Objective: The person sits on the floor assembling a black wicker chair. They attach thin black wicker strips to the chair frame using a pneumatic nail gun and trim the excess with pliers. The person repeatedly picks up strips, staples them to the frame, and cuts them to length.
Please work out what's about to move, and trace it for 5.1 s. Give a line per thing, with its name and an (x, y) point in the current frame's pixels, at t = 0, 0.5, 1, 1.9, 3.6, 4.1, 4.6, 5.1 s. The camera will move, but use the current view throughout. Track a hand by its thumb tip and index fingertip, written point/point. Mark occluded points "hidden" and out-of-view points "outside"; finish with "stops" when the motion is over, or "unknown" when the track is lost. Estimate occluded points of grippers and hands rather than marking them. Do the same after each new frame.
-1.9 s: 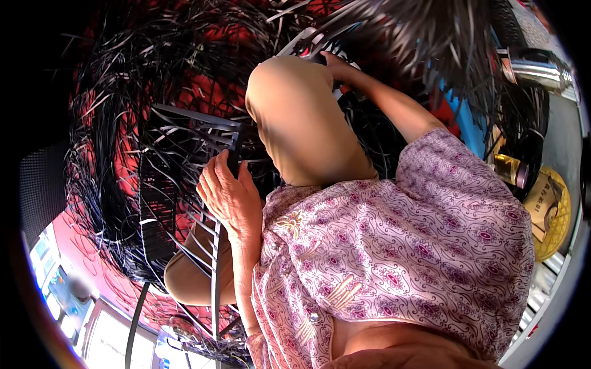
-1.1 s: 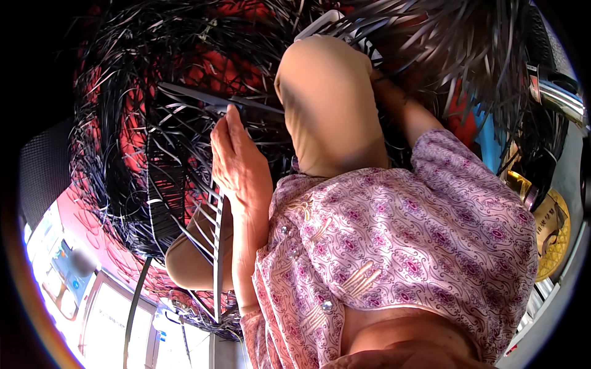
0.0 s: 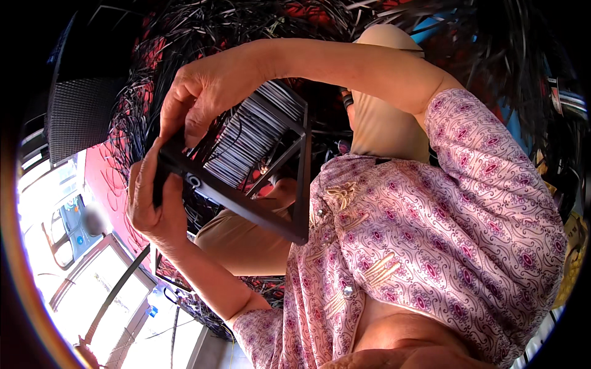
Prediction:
black metal chair frame with partial wicker weave: (235, 171) (227, 192) (208, 200) (204, 197) (202, 156) (212, 163) (224, 162) (223, 157)
left hand: (172, 174)/(157, 144) (160, 212)/(130, 178) (105, 277)/(83, 274) (93, 301)/(87, 284) unknown
right hand: (191, 147)/(168, 150) (175, 140)/(163, 135) (253, 61)/(249, 60) (256, 72)/(250, 69) (294, 105)/(297, 108) (276, 95)/(281, 101) (238, 76)/(250, 81) (227, 62)/(241, 66)

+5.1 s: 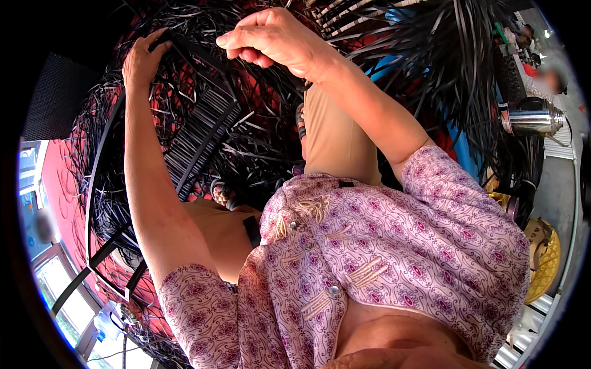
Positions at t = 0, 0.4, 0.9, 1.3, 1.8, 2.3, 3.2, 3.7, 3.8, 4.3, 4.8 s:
black metal chair frame with partial wicker weave: (171, 161) (169, 165) (169, 162) (166, 162) (165, 160) (166, 161) (181, 154) (148, 161) (148, 159) (147, 159) (148, 168)
left hand: (167, 43)/(164, 29) (165, 43)/(162, 29) (166, 41)/(161, 26) (163, 39)/(157, 31) (160, 39)/(154, 30) (164, 38)/(157, 28) (166, 35)/(162, 34) (215, 47)/(213, 47) (219, 47)/(213, 46) (214, 47)/(209, 51) (211, 46)/(209, 47)
right hand: (219, 47)/(228, 56) (207, 43)/(215, 53) (187, 21)/(193, 38) (196, 25)/(197, 35) (195, 15)/(205, 38) (175, 15)/(181, 28) (170, 33)/(172, 39) (169, 28)/(171, 35) (167, 28)/(170, 35) outside/(194, 11) (232, 65)/(223, 49)

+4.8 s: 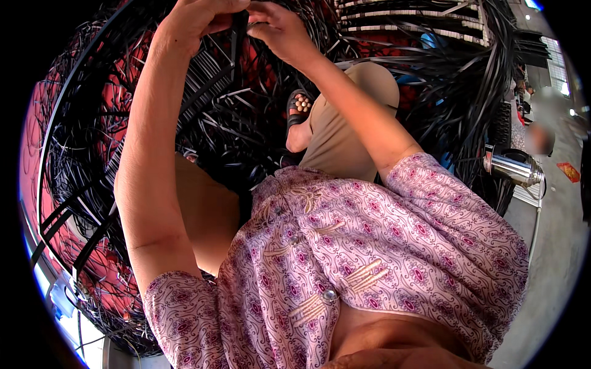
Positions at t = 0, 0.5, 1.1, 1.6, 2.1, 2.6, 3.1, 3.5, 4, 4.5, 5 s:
black metal chair frame with partial wicker weave: (125, 125) (148, 129) (149, 120) (159, 113) (159, 110) (163, 102) (160, 99) (163, 93) (136, 84) (135, 87) (93, 104)
grey and red pneumatic nail gun: hidden hidden hidden hidden hidden hidden hidden (342, 89) (343, 92) (331, 61) outside
left hand: (239, 1)/(233, 3) outside outside outside outside outside/(217, 5) outside outside outside outside outside
right hand: (251, 29)/(246, 10) (228, 62)/(217, 51) (222, 50)/(218, 39) (220, 30)/(217, 24) (219, 26)/(218, 26) (227, 37)/(227, 36) outside (345, 85)/(353, 81) (335, 106)/(345, 100) (330, 83)/(339, 68) outside

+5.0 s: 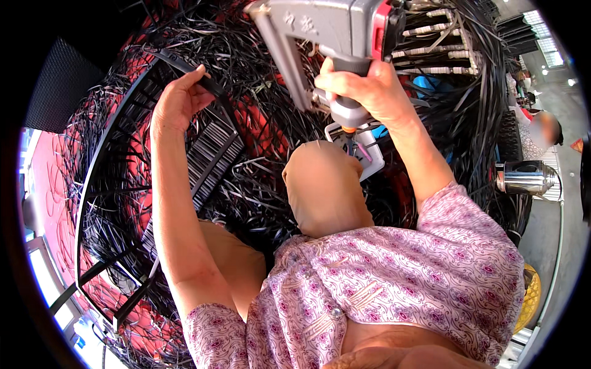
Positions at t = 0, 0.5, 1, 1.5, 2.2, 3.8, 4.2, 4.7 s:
black metal chair frame with partial wicker weave: (148, 180) (149, 191) (149, 189) (150, 189) (152, 190) (180, 171) stops
grey and red pneumatic nail gun: (332, 46) (289, 77) (267, 71) (260, 69) (259, 73) (259, 114) stops
left hand: (203, 67)/(208, 77) (207, 68)/(215, 74) (206, 66)/(217, 75) (204, 66)/(215, 75) (206, 66)/(217, 75) (178, 51)/(186, 59) stops
right hand: (331, 84)/(326, 73) (275, 87)/(295, 95) (242, 80)/(263, 81) (232, 76)/(251, 77) (230, 84)/(252, 84) (254, 145)/(255, 122) (253, 142)/(255, 121) (251, 141)/(252, 121)

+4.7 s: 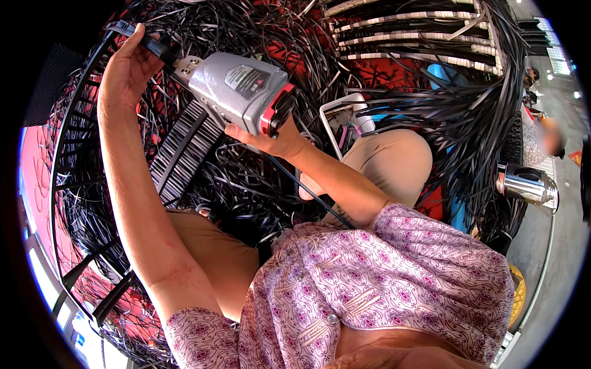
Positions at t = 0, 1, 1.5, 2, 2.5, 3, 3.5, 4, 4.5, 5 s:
black metal chair frame with partial wicker weave: (151, 171) (151, 172) (153, 172) (153, 169) (152, 168) (148, 169) (130, 182) (125, 172) (119, 167) (119, 164)
grey and red pneumatic nail gun: (235, 94) (242, 108) (235, 105) (236, 100) (235, 100) (229, 103) (222, 104) (215, 95) (190, 69) (184, 65)
left hand: (142, 27)/(150, 34) (137, 23)/(145, 32) (133, 29)/(141, 32) (130, 29)/(139, 33) (131, 30)/(142, 33) (127, 33)/(142, 41) (178, 68)/(178, 67) (157, 46)/(148, 53) (149, 53)/(149, 44) (148, 53)/(149, 46)
right hand: (227, 136)/(229, 108) (232, 144)/(233, 114) (226, 139)/(229, 115) (226, 130)/(228, 107) (224, 133)/(227, 103) (216, 137)/(219, 107) (203, 131)/(207, 116) (200, 120)/(203, 113) (179, 107)/(185, 88) (176, 99)/(180, 87)

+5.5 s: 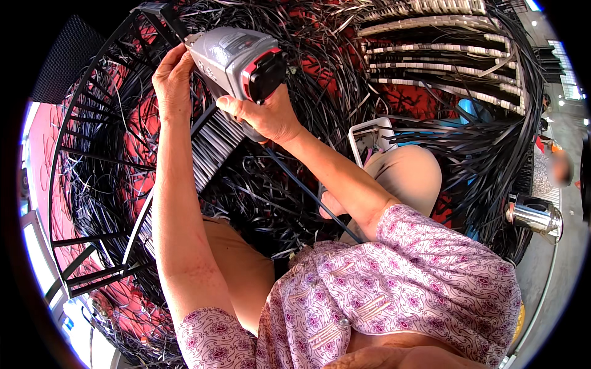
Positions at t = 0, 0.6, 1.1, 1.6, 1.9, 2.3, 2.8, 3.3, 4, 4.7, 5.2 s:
grey and red pneumatic nail gun: (235, 72) (235, 72) (236, 70) (236, 70) (241, 66) (252, 59) (221, 41) (216, 40) (217, 38) (247, 51) (245, 68)
left hand: (189, 50)/(189, 41) (189, 49)/(190, 41) (189, 48)/(189, 42) (190, 48)/(190, 41) (187, 49)/(186, 43) (190, 48)/(189, 47) (191, 55)/(195, 48) (190, 58)/(195, 49) (191, 57)/(195, 49) (191, 55)/(189, 52) (203, 70)/(198, 68)
right hand: (222, 106)/(227, 92) (221, 104)/(227, 91) (221, 102)/(226, 89) (220, 97)/(226, 81) (224, 94)/(229, 82) (233, 89)/(239, 69) (207, 70)/(213, 70) (203, 66)/(210, 67) (203, 64)/(206, 60) (230, 75)/(233, 65) (236, 92)/(244, 89)

